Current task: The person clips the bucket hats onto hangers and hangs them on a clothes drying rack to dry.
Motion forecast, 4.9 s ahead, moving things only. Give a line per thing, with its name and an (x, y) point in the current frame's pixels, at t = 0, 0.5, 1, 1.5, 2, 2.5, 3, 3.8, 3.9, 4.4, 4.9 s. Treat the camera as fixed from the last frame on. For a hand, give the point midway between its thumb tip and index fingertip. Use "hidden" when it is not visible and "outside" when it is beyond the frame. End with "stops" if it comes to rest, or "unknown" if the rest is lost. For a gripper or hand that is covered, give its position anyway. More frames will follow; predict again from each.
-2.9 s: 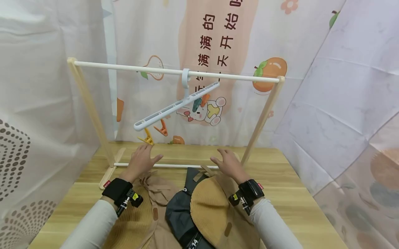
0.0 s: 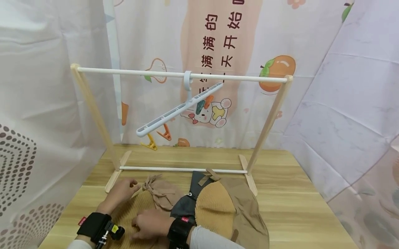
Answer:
tan bucket hat with knitted crown and bow: (143, 207) (144, 206) (139, 211) (141, 215) (141, 215) (143, 214) (145, 208) (149, 203) (149, 202) (150, 199) (154, 200)
left hand: (140, 187) (141, 188) (140, 185) (140, 177) (138, 167) (133, 162) (129, 155) (132, 156) (133, 156) (140, 168) unknown
right hand: (132, 237) (133, 238) (137, 228) (137, 210) (140, 201) (142, 194) (145, 183) (149, 177) (149, 176) (153, 173) (155, 173)

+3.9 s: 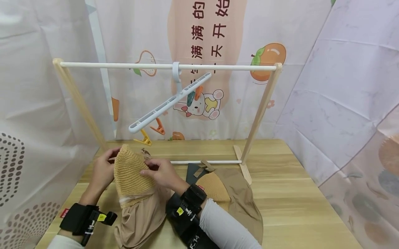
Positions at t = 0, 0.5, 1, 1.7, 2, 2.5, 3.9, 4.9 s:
tan bucket hat with knitted crown and bow: (138, 196) (140, 192) (143, 192) (147, 192) (149, 191) (153, 187) (170, 176) (182, 165)
left hand: (125, 152) (133, 164) unknown
right hand: (142, 171) (146, 168) (148, 168) (152, 167) (155, 167) (159, 163) (176, 149) (187, 138)

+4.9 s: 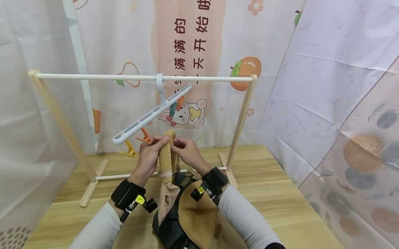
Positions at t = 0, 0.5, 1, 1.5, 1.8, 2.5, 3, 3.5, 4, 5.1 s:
tan bucket hat with knitted crown and bow: (167, 173) (172, 169) (174, 164) (177, 159) (177, 158) (178, 157) (179, 156) (180, 156) (188, 156) (189, 157)
light blue hanger with coloured clips: (161, 108) (161, 108) (161, 108) (161, 108) (161, 108) (161, 108) (162, 106) (161, 107) (157, 106) (151, 108)
left hand: (170, 139) (173, 135) (175, 132) (176, 129) (176, 128) (177, 126) (178, 126) (180, 126) (185, 125) (188, 125)
right hand: (172, 146) (174, 142) (177, 138) (180, 131) (182, 124) (188, 110) (185, 98) (183, 100) (187, 104) (185, 107)

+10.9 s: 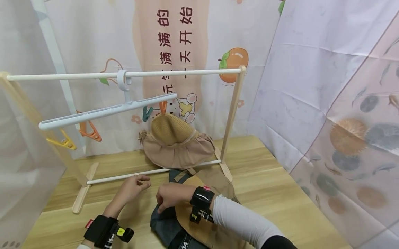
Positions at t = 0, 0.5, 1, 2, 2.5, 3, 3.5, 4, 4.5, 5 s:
dark grey bucket hat with white lettering: (168, 223) (169, 224) (168, 223) (170, 221) (172, 218) (172, 217) (172, 212) (171, 207) (171, 205) (168, 200)
left hand: (152, 183) (153, 192) (153, 206) (163, 211) (167, 202) (165, 197) (163, 186) (163, 180) (163, 175) (160, 170)
right hand: (162, 213) (167, 222) (170, 222) (170, 209) (170, 202) (171, 197) (171, 184) (170, 179) (169, 173) (164, 169)

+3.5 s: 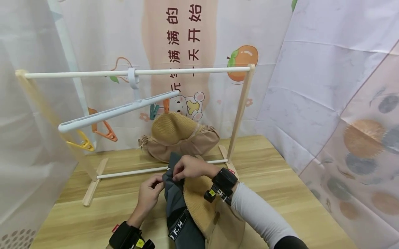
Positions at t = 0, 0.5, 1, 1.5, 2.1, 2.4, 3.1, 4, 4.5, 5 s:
dark grey bucket hat with white lettering: (178, 210) (177, 205) (176, 202) (174, 197) (174, 196) (173, 194) (169, 188) (162, 177) (160, 173) (158, 168)
left hand: (170, 183) (170, 177) (169, 173) (166, 168) (164, 164) (162, 162) (156, 153) (146, 144) (144, 139) (143, 136)
right hand: (177, 182) (176, 177) (175, 171) (171, 166) (169, 164) (167, 162) (161, 155) (161, 133) (160, 125) (158, 120)

